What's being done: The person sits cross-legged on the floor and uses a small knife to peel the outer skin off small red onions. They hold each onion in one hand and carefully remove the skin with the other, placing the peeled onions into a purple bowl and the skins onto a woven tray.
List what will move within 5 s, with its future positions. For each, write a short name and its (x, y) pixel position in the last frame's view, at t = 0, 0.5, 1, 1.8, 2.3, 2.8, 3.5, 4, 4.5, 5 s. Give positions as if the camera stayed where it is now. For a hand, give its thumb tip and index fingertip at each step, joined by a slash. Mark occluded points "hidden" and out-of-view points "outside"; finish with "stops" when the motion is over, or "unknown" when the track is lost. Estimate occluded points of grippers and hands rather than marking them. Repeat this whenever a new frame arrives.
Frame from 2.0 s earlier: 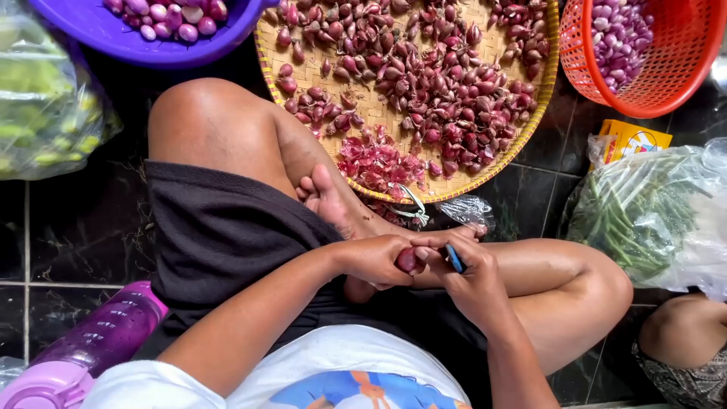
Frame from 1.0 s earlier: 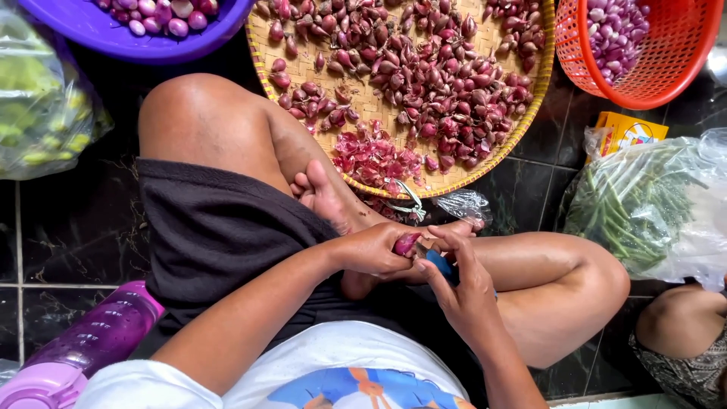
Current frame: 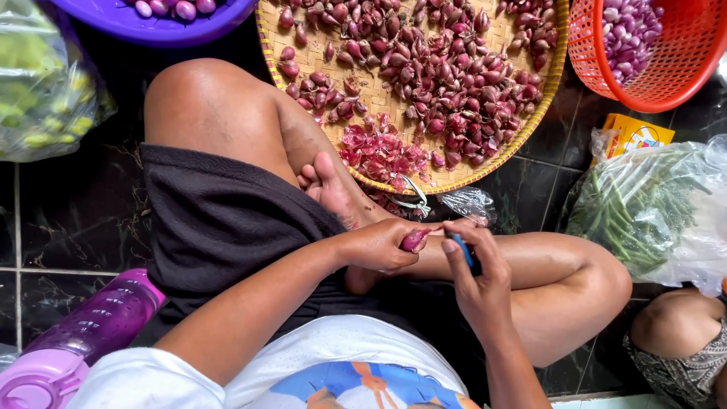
small red onion: (413, 241) (411, 240) (410, 241) (410, 245) (411, 247) (414, 244) (412, 242) (411, 242) (405, 240) (405, 229)
blue utility knife: (463, 252) (443, 262) (445, 263) (456, 269) (457, 269) hidden hidden hidden hidden hidden
left hand: (423, 253)/(427, 247) (435, 266)/(472, 227) (438, 266)/(472, 227) (440, 271)/(473, 229) (440, 266)/(470, 229) (426, 258)/(423, 252) (432, 258)/(463, 230) (431, 247)/(468, 230) (405, 248)/(423, 249) (409, 240)/(404, 235)
right hand: (446, 241)/(446, 222) (426, 261)/(437, 240) (425, 257)/(428, 237) (429, 263)/(427, 237) (430, 262)/(425, 240) (443, 241)/(439, 223) (431, 248)/(423, 229) (431, 248)/(427, 237) (421, 241)/(417, 235) (451, 202)/(443, 182)

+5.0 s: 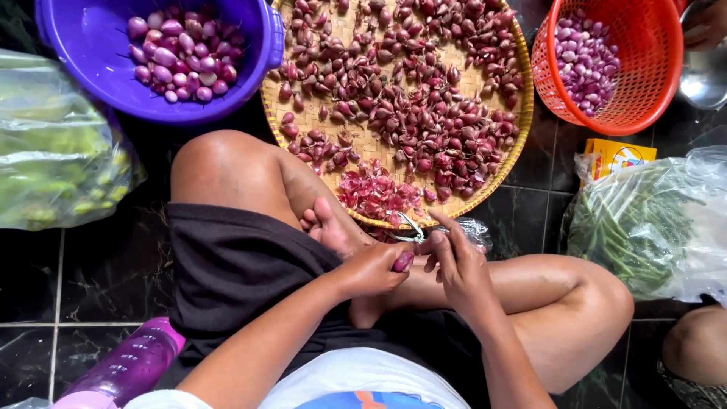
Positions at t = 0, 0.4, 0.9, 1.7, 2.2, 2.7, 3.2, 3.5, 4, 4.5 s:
small red onion: (402, 261) (402, 256) (404, 260) (398, 250) (398, 246) (400, 237) (398, 236) (400, 240) stops
blue utility knife: hidden (439, 264) (435, 275) (438, 260) (437, 261) (449, 249) (433, 317) (430, 303) (424, 279) (426, 279)
left hand: (407, 272)/(402, 267) (402, 265)/(405, 256) (404, 262)/(403, 255) (400, 253)/(403, 234) (393, 252)/(397, 236) (388, 250)/(399, 217) (391, 249)/(403, 215) (397, 249)/(404, 235) (400, 248)/(404, 240) (403, 251)/(405, 242)
right hand: (437, 232)/(430, 215) (403, 264)/(406, 247) (410, 266)/(415, 266) (405, 259)/(407, 251) (405, 252)/(404, 253) (429, 226)/(426, 217) (418, 282)/(398, 275) (441, 269)/(426, 237) (410, 278)/(412, 250) (406, 271)/(409, 253)

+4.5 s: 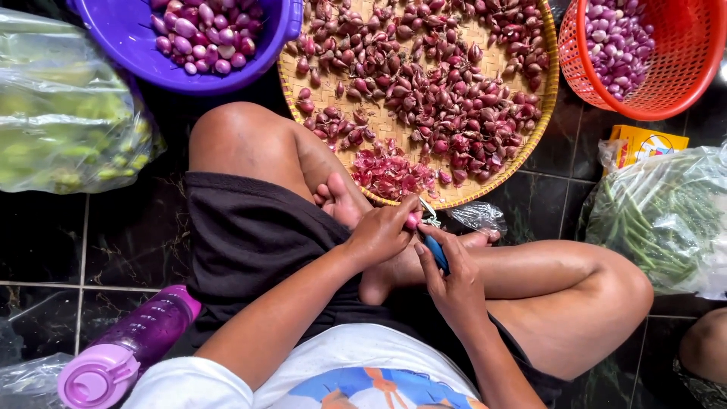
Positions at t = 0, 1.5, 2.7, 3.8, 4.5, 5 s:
blue utility knife: (436, 253) (456, 244) (460, 228) (424, 244) stops
right hand: (416, 245)/(420, 227) (432, 223)/(432, 220) (431, 211)/(430, 205) (412, 239)/(416, 214) (414, 238)/(420, 212) (410, 237)/(410, 216)

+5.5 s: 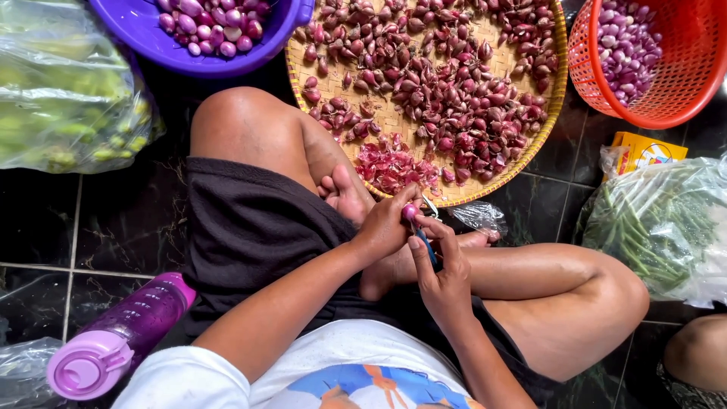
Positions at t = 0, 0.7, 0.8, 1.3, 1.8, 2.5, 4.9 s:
blue utility knife: (427, 247) (427, 245) (422, 230) (440, 234) (438, 243) (461, 236) hidden
right hand: (413, 235)/(420, 213) (415, 232)/(419, 208) (423, 228)/(420, 209) (411, 221)/(420, 209) (413, 221)/(417, 217) (433, 223)/(433, 216) unknown

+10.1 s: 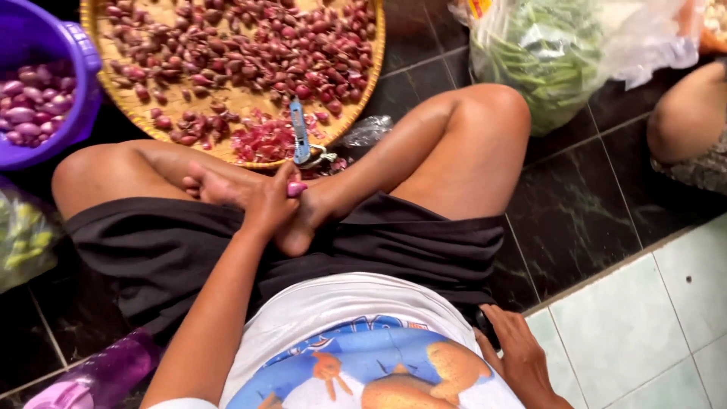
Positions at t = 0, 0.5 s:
small black device: (486, 326) (510, 320)
right hand: (480, 332)/(483, 303) (516, 336)/(522, 302)

